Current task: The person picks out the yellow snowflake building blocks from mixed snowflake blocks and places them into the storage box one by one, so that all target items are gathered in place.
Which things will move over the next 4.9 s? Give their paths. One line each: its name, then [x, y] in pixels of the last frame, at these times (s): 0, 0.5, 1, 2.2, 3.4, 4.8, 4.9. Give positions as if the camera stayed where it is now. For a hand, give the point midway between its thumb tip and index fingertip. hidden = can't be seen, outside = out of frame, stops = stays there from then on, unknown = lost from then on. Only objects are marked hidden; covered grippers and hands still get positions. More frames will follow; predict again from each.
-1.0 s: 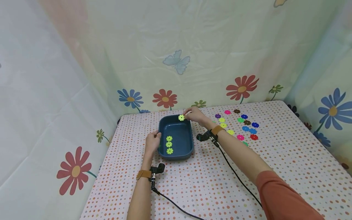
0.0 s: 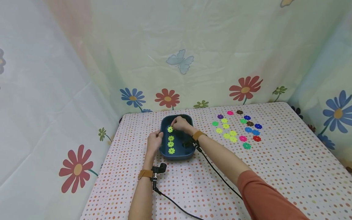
right hand: [180, 127] [182, 131] [183, 130] [184, 122] [228, 114] [233, 121] [233, 120]

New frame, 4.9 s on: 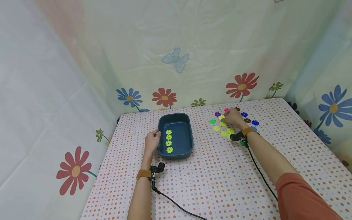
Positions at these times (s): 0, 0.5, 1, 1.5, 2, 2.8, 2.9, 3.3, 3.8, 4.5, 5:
yellow snowflake block: [222, 118] [222, 117] [217, 114] [200, 111] [182, 113] [168, 123] [168, 124] [169, 127] stops
right hand: [231, 118] [233, 116] [227, 112] [211, 110] [192, 111] [178, 121] [178, 122] [179, 124] [180, 125] [180, 125] [177, 122]

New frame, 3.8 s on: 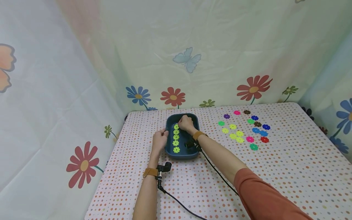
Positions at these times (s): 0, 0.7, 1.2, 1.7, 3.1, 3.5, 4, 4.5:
right hand: [188, 125] [187, 125] [185, 122] [191, 118] [250, 127] [252, 130] [249, 133] [249, 132]

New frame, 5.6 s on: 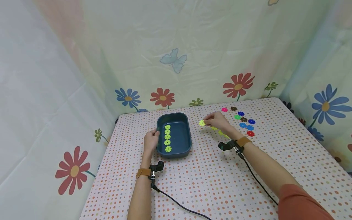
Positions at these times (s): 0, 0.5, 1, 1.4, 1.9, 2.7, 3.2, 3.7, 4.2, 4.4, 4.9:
yellow snowflake block: [202, 123] [182, 128] [174, 135] [173, 141] [176, 144] [178, 147] stops
right hand: [212, 121] [191, 126] [182, 133] [182, 138] [184, 140] [185, 142] [184, 142] [183, 139] [185, 129] [191, 125] [211, 122]

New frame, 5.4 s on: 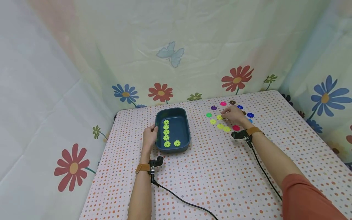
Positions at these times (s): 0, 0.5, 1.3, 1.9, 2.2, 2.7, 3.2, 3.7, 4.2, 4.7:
yellow snowflake block: [219, 117] [219, 117] [219, 116] [218, 115] [208, 114] [186, 119] [175, 129] [174, 136] [176, 137] [176, 138]
right hand: [229, 115] [230, 117] [228, 116] [229, 113] [219, 112] [197, 117] [185, 126] [183, 132] stops

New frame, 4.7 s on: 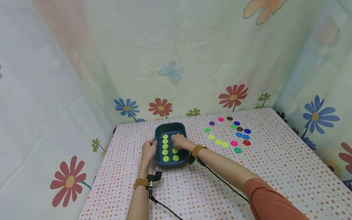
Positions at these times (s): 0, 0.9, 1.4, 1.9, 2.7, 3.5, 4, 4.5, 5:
right hand: [181, 144] [182, 144] [185, 134] [202, 129] [222, 130] [221, 136] [220, 137] [221, 134] [224, 131]

